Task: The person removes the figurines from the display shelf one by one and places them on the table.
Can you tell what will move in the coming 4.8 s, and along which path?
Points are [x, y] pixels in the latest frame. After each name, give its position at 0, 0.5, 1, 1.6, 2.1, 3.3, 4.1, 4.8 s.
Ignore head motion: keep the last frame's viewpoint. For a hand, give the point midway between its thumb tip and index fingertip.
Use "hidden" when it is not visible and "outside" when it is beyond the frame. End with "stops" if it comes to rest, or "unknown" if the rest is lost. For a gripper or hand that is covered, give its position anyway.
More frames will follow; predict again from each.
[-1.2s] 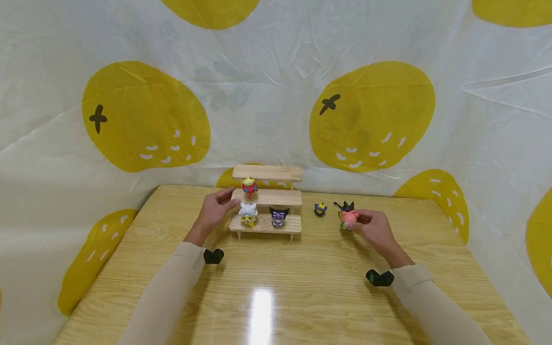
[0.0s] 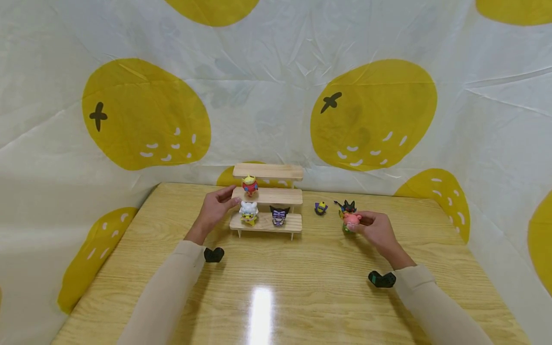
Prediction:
right hand: [359, 221] [360, 221] [360, 220] [359, 220] [359, 221] [373, 205] [356, 193] [331, 190]

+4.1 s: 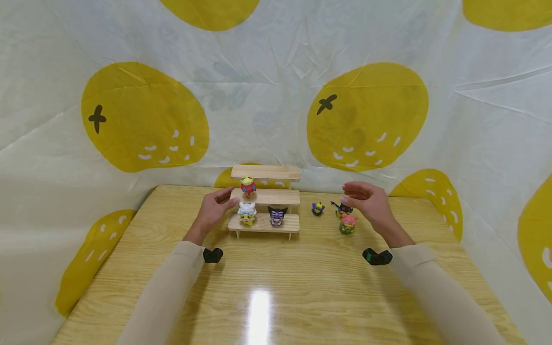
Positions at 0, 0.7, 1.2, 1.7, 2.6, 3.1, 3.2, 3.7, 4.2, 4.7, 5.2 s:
right hand: [352, 193] [328, 190] [317, 187] [302, 184] [279, 181] [267, 180] [264, 179] [254, 177] [252, 180] stops

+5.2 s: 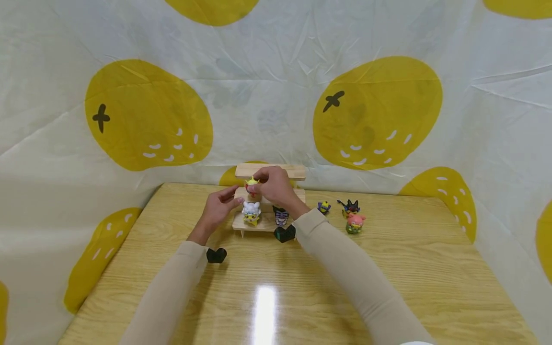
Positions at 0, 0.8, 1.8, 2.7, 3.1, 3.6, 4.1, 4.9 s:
red and yellow figurine: [253, 187] [261, 187] [279, 187] [290, 188] [295, 189] [298, 189] [301, 190] [307, 191]
right hand: [257, 184] [266, 182] [284, 182] [297, 183] [301, 184] [305, 184] [309, 185] [315, 186]

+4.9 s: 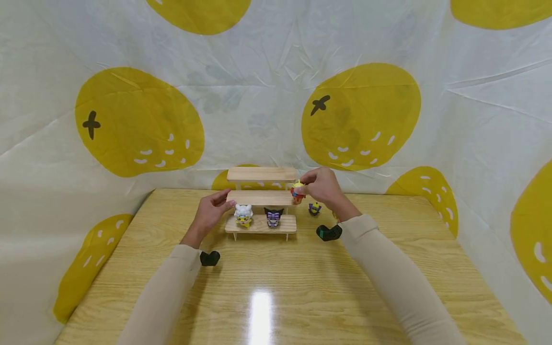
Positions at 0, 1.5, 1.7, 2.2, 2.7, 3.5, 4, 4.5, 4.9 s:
red and yellow figurine: [298, 192] [310, 196] [311, 197] [315, 200] [315, 204] [315, 209] stops
right hand: [304, 186] [317, 191] [318, 192] [321, 195] [323, 199] [324, 205] stops

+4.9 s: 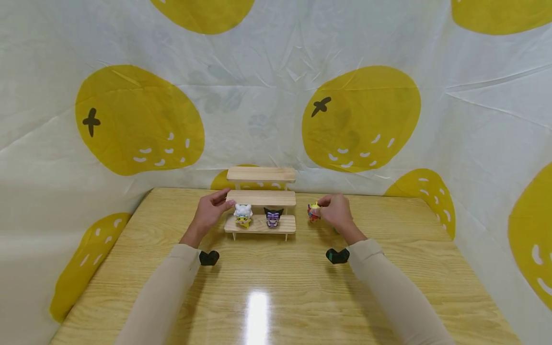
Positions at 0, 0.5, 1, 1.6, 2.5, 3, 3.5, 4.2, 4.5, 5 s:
right hand: [323, 208] [324, 209] [323, 211] [322, 213] [322, 216] [322, 215] [318, 208] [299, 218] [293, 217] [286, 215]

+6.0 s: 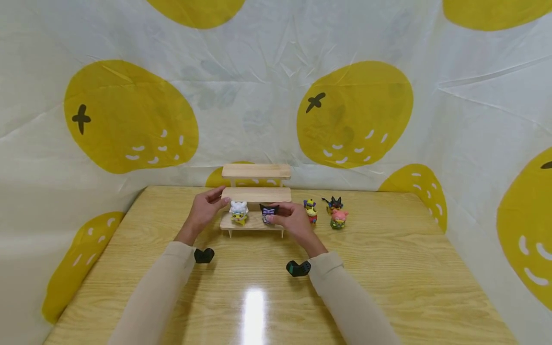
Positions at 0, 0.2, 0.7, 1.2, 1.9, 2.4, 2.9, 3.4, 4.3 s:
purple figurine with black ears: [269, 214] [269, 214] [271, 214] [277, 217] [289, 218] [299, 220] [307, 221] [316, 221] [331, 226]
right hand: [275, 213] [275, 213] [276, 212] [284, 214] [296, 217] [306, 218] [314, 220] [323, 220] [340, 224]

